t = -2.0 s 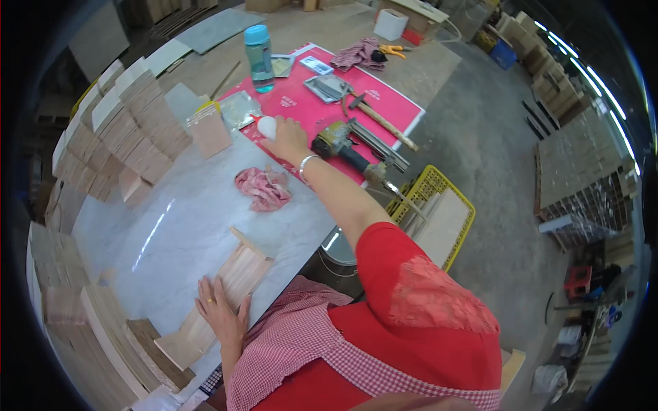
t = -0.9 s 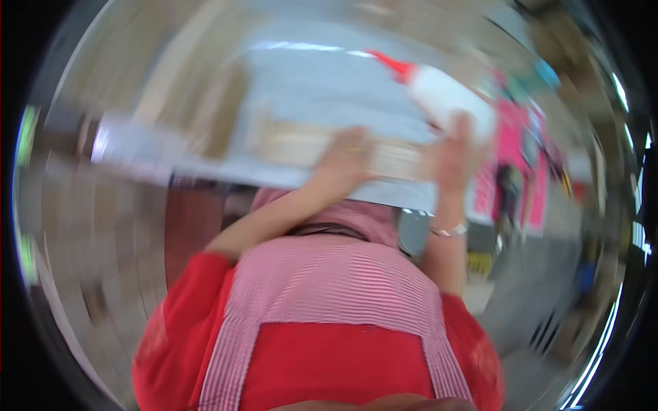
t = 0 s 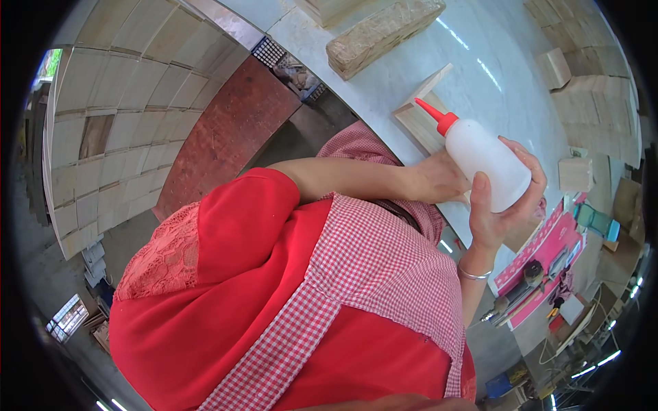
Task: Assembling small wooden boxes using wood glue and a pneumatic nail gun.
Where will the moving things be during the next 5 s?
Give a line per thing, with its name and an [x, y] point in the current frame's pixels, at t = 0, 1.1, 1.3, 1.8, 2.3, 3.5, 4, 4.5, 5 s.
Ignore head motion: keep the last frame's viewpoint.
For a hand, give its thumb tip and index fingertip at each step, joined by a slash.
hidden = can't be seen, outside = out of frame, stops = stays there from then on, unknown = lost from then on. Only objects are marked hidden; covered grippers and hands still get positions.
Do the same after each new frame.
white glue bottle with red nozzle: [483, 160] [484, 172] [546, 215] [556, 291] [572, 289] [560, 230] stops
left hand: [475, 199]/[494, 173] [474, 202]/[492, 173] [461, 198]/[483, 166] [451, 160]/[478, 133] [447, 160]/[476, 133] [447, 161]/[467, 148] outside outside outside
right hand: [477, 172]/[522, 150] [483, 176]/[518, 155] [542, 229]/[555, 200] [539, 296]/[551, 285] [543, 274]/[557, 270] [549, 222]/[550, 234] [546, 241]/[549, 247] [540, 249]/[542, 253] [550, 256]/[553, 259]

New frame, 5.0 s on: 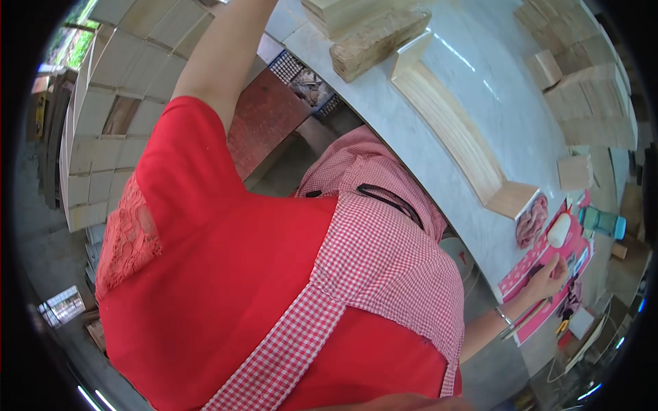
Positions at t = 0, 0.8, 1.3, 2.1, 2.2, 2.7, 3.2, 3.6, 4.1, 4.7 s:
thin wooden board: outside [499, 73] [521, 100] [548, 103] [558, 113] [518, 151] [518, 137] [515, 134] [534, 157] [531, 170]
left hand: outside [498, 88]/[493, 72] [522, 90]/[519, 99] [579, 93]/[575, 84] [583, 127]/[577, 112] [512, 164]/[527, 170] [527, 223]/[558, 209] [531, 243]/[571, 216] [544, 184]/[576, 132] [519, 92]/[505, 79]
right hand: [557, 253]/[561, 257] [523, 186]/[529, 170] [531, 201]/[538, 191] [540, 218]/[557, 208] [556, 230]/[572, 222] [562, 247]/[561, 231] [555, 248]/[551, 238] [554, 247]/[548, 239] [552, 263]/[548, 253] [553, 278]/[554, 266]

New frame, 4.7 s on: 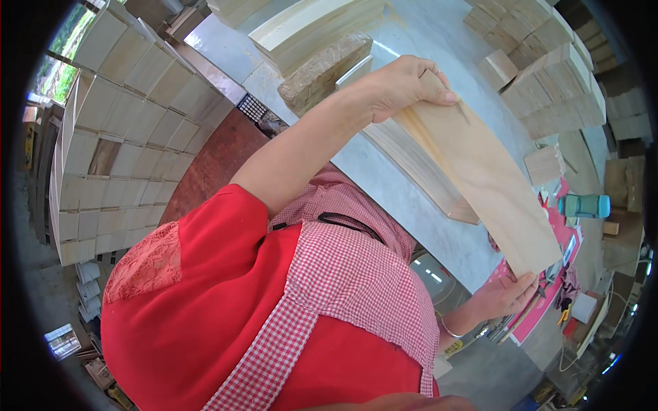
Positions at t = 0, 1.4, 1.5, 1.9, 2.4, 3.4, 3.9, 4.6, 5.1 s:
thin wooden board: [488, 175] [496, 160] [495, 151] [481, 149] [486, 144] [483, 148] [520, 84] [453, 96] [451, 125]
left hand: [461, 99]/[448, 90] [424, 95]/[414, 58] [428, 86]/[428, 65] [432, 62]/[440, 63] [426, 56]/[450, 60] [426, 98]/[422, 73] [464, 94]/[478, 61] [441, 81]/[456, 79] unknown
right hand: [533, 277]/[534, 266] [534, 272]/[544, 269] [529, 268]/[538, 265] [507, 275]/[508, 268] [507, 271]/[511, 262] [513, 259]/[512, 248] [505, 255]/[508, 233] [503, 213]/[503, 194] [521, 212]/[514, 206]

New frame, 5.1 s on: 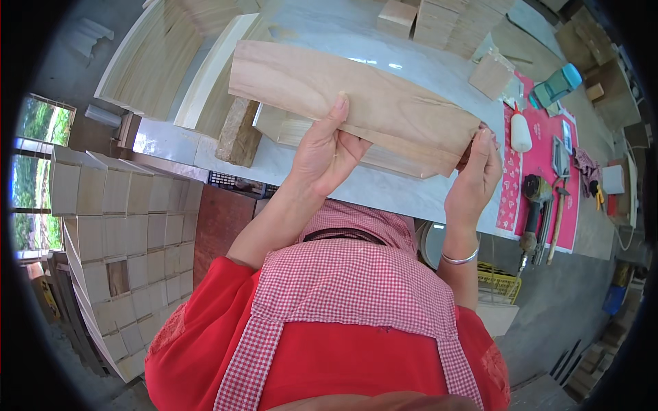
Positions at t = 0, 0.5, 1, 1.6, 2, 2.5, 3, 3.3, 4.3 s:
thin wooden board: [360, 100] [357, 108] [371, 106] [367, 111] [350, 123] [351, 124] [351, 126] [351, 126] [356, 125]
right hand: [476, 133]/[467, 132] [449, 159]/[456, 147] [459, 161]/[462, 150] [470, 135]/[465, 123] [430, 183]/[448, 140] [416, 176]/[435, 129] [413, 176]/[435, 130] [412, 177]/[435, 130] [405, 208]/[435, 166]

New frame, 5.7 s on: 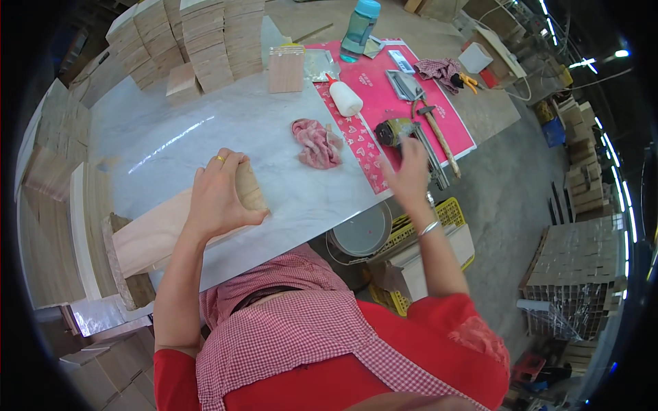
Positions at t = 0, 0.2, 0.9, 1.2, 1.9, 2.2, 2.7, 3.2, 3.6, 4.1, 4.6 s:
U-shaped wooden box frame: [207, 237] [207, 237] [207, 237] [207, 237] [207, 237] [207, 237] [207, 237] [207, 237] [207, 237] [262, 223] [199, 267]
thin wooden board: [185, 216] [186, 218] [190, 211] [184, 213] [178, 221] [180, 218] [182, 215] [184, 217] [186, 217] [239, 192] [186, 244]
pneumatic nail gun: [399, 137] [399, 138] [383, 128] [343, 160] [332, 158] [326, 158] [306, 117] [299, 111] [339, 113] [381, 123] [345, 105]
left hand: [258, 213]/[244, 163] [259, 210]/[244, 161] [270, 198]/[252, 151] [271, 199]/[251, 152] [268, 205]/[246, 161] [274, 202]/[250, 160] [274, 200]/[249, 163] [275, 200]/[250, 165] [272, 266]/[262, 251] [271, 223]/[248, 196] [172, 278]/[155, 237]
right hand: [381, 159]/[401, 138] [402, 167]/[417, 147] [389, 154]/[394, 139] [347, 186]/[348, 155] [349, 185]/[332, 151] [345, 187]/[327, 153] [314, 147]/[308, 117] [308, 140]/[310, 116] [344, 141]/[339, 115] [387, 160]/[386, 126] [361, 154]/[356, 108]

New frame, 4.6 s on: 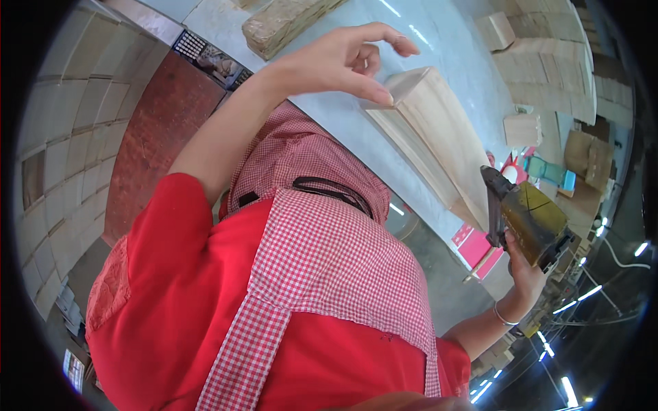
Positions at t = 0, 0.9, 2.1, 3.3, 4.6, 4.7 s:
thin wooden board: [452, 139] [459, 147] [454, 151] [451, 148] [462, 155] [462, 155]
pneumatic nail gun: [529, 219] [536, 131] [526, 152] [515, 142] [483, 225] [484, 226]
left hand: [384, 109]/[414, 64] [405, 122]/[441, 75] [400, 129]/[441, 61] [403, 129]/[447, 77] [490, 136]/[496, 121] [485, 215]/[495, 200]
right hand: [504, 241]/[528, 225] [513, 158]/[534, 138] [501, 183]/[520, 157] [489, 180]/[510, 156] [471, 233]/[484, 235] [473, 232]/[489, 233]

